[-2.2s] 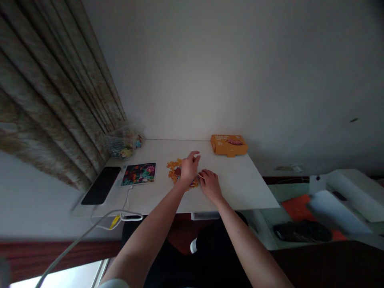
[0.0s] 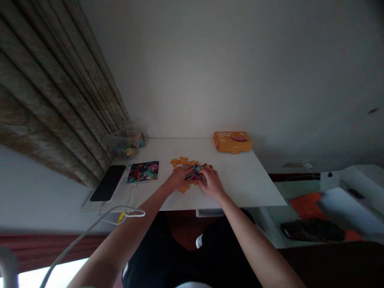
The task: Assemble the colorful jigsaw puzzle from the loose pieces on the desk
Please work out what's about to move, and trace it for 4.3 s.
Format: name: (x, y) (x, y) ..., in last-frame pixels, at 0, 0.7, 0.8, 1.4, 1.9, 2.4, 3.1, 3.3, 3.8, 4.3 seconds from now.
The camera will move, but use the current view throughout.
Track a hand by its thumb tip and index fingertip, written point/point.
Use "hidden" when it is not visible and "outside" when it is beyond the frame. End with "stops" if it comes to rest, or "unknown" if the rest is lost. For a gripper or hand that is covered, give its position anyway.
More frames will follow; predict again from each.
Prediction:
bunch of colorful puzzle pieces: (194, 174) (192, 168) (193, 168) (198, 171) (202, 175) (239, 178) (230, 174) (225, 172) (229, 174) (229, 174)
left hand: (192, 180)/(195, 170) (188, 174)/(192, 164) (187, 172)/(191, 162) (197, 178)/(196, 162) (200, 187)/(199, 164) (184, 187)/(181, 170) (182, 175)/(182, 166) (184, 177)/(181, 167) (181, 177)/(180, 166) (180, 175)/(179, 166)
right hand: (200, 179)/(197, 173) (192, 171)/(189, 167) (193, 169)/(190, 169) (195, 168)/(195, 164) (198, 172)/(198, 167) (237, 175)/(240, 174) (230, 170)/(231, 167) (227, 168)/(227, 164) (208, 170)/(206, 164) (226, 160)/(228, 161)

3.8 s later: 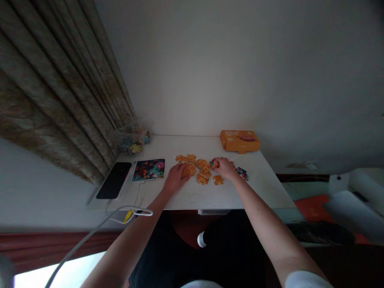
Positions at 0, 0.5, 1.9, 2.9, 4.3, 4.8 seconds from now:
small stack of puzzle pieces: hidden hidden (201, 163) (199, 162) (211, 161) (211, 161)
left hand: (188, 176)/(187, 165) (187, 174)/(186, 165) (188, 166)/(187, 161) (190, 178)/(191, 168) (191, 174)/(193, 166) (184, 169)/(185, 164)
right hand: (214, 169)/(213, 163) (234, 160)/(236, 161) (202, 169)/(200, 161) (196, 170)/(198, 166) (202, 175)/(201, 170) (199, 180)/(199, 175)

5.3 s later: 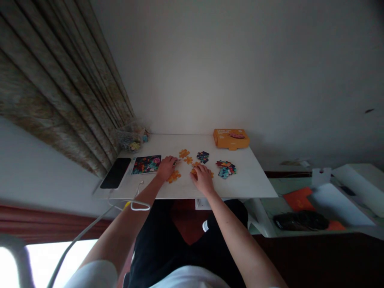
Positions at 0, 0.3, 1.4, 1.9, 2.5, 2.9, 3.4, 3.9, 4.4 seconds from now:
left hand: (173, 164)/(178, 161) (178, 164)/(177, 160) (174, 167)/(179, 163) (176, 185)/(179, 177) (169, 180)/(171, 173) (171, 177)/(175, 180) (172, 179)/(173, 177) (185, 179)/(189, 178) (185, 177)/(190, 174)
right hand: (192, 173)/(192, 169) (191, 173)/(192, 169) (193, 172)/(193, 169) (193, 172)/(195, 170) (179, 173)/(175, 169) (183, 173)/(179, 171) (195, 180)/(199, 168) (192, 180)/(193, 168) (199, 175)/(195, 166)

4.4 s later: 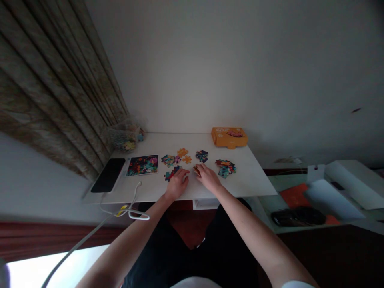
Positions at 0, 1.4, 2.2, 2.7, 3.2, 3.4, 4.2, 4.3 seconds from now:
bunch of colorful puzzle pieces: (226, 168) (226, 168) (226, 168) (226, 168) (226, 168) (226, 168) (216, 163) (210, 163)
small stack of puzzle pieces: (170, 160) (170, 160) (170, 160) (170, 160) (170, 160) (170, 160) (176, 161) (179, 161)
left hand: (185, 178)/(190, 174) (187, 154)/(186, 153) (183, 152)/(187, 153) (185, 167)/(187, 166) (188, 180)/(190, 174) (188, 181)/(191, 174) (180, 161)/(175, 156) (183, 161)/(180, 156)
right hand: (198, 175)/(195, 166) (190, 162)/(189, 160) (190, 156)/(186, 154) (207, 171)/(202, 166) (211, 178)/(209, 169) (209, 172)/(208, 171) (210, 163)/(213, 160) (205, 162)/(207, 159)

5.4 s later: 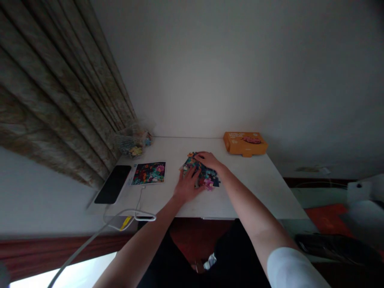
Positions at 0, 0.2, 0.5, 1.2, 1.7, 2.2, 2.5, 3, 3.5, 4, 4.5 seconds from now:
red puzzle piece: hidden hidden hidden hidden hidden hidden hidden hidden (191, 152) (191, 184) (194, 184)
left hand: (205, 186)/(201, 170) (200, 173)/(196, 161) (190, 154)/(184, 149) (193, 158)/(193, 151) (190, 155)/(189, 149) (191, 154)/(196, 150) (188, 151)/(189, 146) (190, 155)/(189, 148) (191, 155)/(193, 149) (188, 185)/(194, 179) (191, 185)/(195, 175)

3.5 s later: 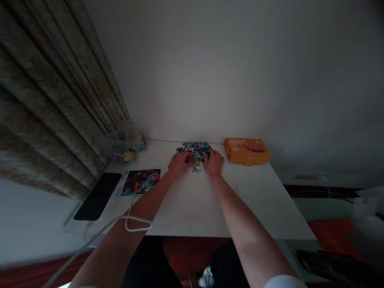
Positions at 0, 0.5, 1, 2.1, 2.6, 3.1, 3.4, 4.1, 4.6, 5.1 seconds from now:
red puzzle piece: (189, 159) (189, 197) (192, 197) (190, 209) stops
blue and orange puzzle piece: hidden (174, 168) (174, 168) (175, 164) (183, 192) (182, 201) stops
red puzzle piece: hidden hidden hidden (181, 165) (181, 165) (181, 165) (180, 163) (192, 173) (195, 194) (194, 194)
left hand: (189, 162)/(192, 155) (185, 197)/(192, 190) (188, 197)/(193, 185) (180, 161)/(173, 159) (185, 181)/(185, 180) (188, 212)/(192, 202) (186, 209)/(192, 202) (185, 205)/(189, 199) (186, 187)/(190, 181) (195, 153)/(199, 151)
right hand: (205, 153)/(208, 151) (203, 173)/(208, 165) (193, 201)/(191, 193) (188, 202)/(192, 201) (193, 195)/(194, 196) (190, 178)/(190, 176) (177, 166)/(181, 158) (192, 171)/(192, 168) (196, 193)/(196, 190) (197, 187)/(200, 188)

